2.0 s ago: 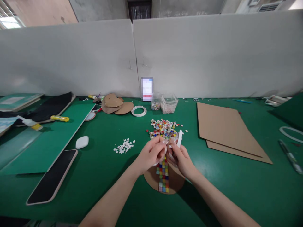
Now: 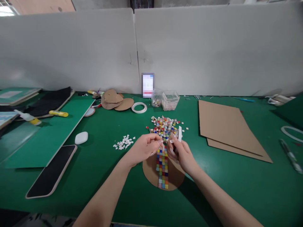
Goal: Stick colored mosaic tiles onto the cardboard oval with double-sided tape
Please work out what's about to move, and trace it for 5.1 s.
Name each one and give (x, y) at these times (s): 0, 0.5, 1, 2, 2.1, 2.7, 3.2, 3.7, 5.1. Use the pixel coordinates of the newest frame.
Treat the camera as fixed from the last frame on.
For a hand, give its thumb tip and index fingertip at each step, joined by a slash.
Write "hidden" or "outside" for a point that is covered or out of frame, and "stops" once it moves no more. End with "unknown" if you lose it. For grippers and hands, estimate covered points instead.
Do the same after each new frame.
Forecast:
white double-sided tape roll: (179, 137) (178, 137) (176, 137) (175, 137) (175, 137) (175, 137) (172, 138) (175, 137) (175, 140)
left hand: (162, 143)/(162, 148) (166, 145)/(164, 153) (166, 146)/(164, 154) (160, 148)/(163, 154) (161, 148)/(163, 154) (164, 146)/(163, 153) (162, 147)/(163, 154) (146, 134)/(141, 143) (164, 141)/(163, 148)
right hand: (172, 136)/(173, 151) (168, 140)/(171, 153) (167, 140)/(171, 154) (168, 139)/(173, 156) (168, 139)/(173, 156) (167, 139)/(173, 155) (169, 138)/(174, 153) (169, 138)/(174, 152) (165, 142)/(169, 152)

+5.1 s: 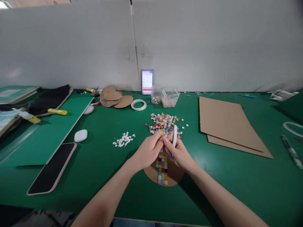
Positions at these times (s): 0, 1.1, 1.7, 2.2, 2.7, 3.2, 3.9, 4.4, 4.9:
white double-sided tape roll: (174, 136) (170, 135) (169, 136) (169, 135) (170, 135) (176, 133) (186, 127) (181, 129) (185, 128)
orange mosaic tile: (163, 138) (158, 166) hidden hidden hidden hidden (157, 169) stops
left hand: (163, 138)/(162, 145) (155, 164)/(153, 171) (154, 165)/(154, 170) (148, 161)/(148, 167) (148, 158)/(148, 161) (150, 162)/(151, 166) (161, 136)/(162, 132) (163, 138)/(162, 137) (163, 136)/(160, 136)
right hand: (163, 139)/(168, 149) (159, 139)/(168, 151) (158, 140)/(167, 150) (159, 140)/(168, 151) (159, 139)/(167, 150) (167, 135)/(169, 147) (170, 132)/(169, 122) (170, 133)/(166, 126) (172, 131)/(170, 122)

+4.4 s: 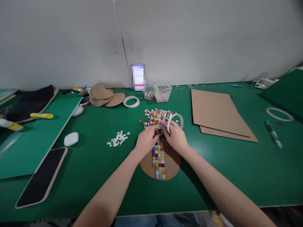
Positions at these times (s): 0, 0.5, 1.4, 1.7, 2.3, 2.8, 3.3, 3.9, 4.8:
white double-sided tape roll: (175, 123) (178, 122) (180, 121) (185, 118) (182, 122) (185, 118) (171, 126) (172, 125) (167, 127)
left hand: (158, 134)/(157, 133) (157, 132)/(155, 132) (154, 129)/(154, 130) (152, 128)/(153, 126) (152, 128)/(154, 127) (151, 127)/(153, 125) (165, 138)/(163, 139) (162, 134)/(162, 141) (160, 132)/(158, 145)
right hand: (164, 128)/(160, 121) (166, 126)/(164, 117) (166, 129)/(165, 118) (170, 123)/(170, 113) (167, 127)/(167, 115) (173, 120)/(173, 109) (160, 131)/(157, 118) (166, 125)/(159, 119) (161, 128)/(165, 142)

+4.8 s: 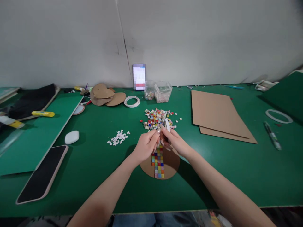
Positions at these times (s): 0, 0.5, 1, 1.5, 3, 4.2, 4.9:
white double-sided tape roll: (167, 126) (168, 128) (169, 129) (168, 132) (183, 122) (175, 114) (172, 115)
left hand: (159, 132)/(158, 144) (160, 133)/(158, 139) (158, 135)/(158, 140) (156, 135)/(156, 141) (147, 124)/(145, 129) (147, 127)/(148, 125) (147, 129)/(149, 125)
right hand: (161, 127)/(165, 141) (159, 130)/(164, 140) (158, 130)/(160, 139) (158, 133)/(154, 138) (168, 124)/(169, 113) (164, 121)/(159, 114) (160, 122)/(160, 120)

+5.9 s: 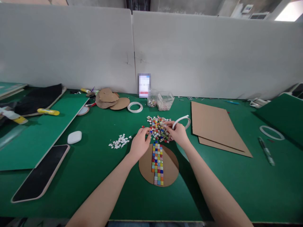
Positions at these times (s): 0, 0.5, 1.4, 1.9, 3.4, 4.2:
white double-sided tape roll: (182, 123) (182, 124) (183, 123) (182, 125) (173, 127) (161, 131)
left hand: (150, 134)/(151, 131) (150, 134)/(151, 131) (150, 134)/(151, 131) (151, 134)/(151, 131) (152, 133)/(153, 131) (154, 132)/(155, 142)
right hand: (166, 126)/(164, 125) (166, 126)/(168, 128) (168, 132)/(166, 130) (165, 137)/(167, 134) (168, 127)/(172, 138) (157, 133)/(162, 144)

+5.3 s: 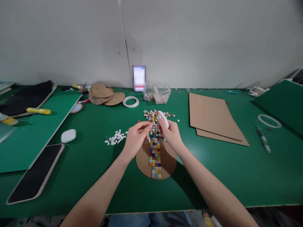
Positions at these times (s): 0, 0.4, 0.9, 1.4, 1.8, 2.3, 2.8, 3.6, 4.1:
white double-sided tape roll: (163, 120) (156, 130) (154, 127) (154, 127) (155, 128) (156, 128) (155, 128) (158, 126) (159, 126)
left hand: (151, 126)/(153, 124) (153, 128)/(150, 125) (148, 130)/(150, 123) (147, 129)/(148, 121) (148, 130)/(150, 123) (149, 130)/(153, 120) (146, 130)/(150, 123) (148, 129)/(151, 123) (150, 129)/(153, 123)
right hand: (159, 118)/(160, 130) (155, 120)/(157, 135) (150, 127)/(151, 136) (150, 130)/(148, 135) (150, 130)/(148, 135) (151, 129)/(149, 137) (149, 132)/(149, 139) (149, 132)/(148, 137) (150, 131)/(148, 136)

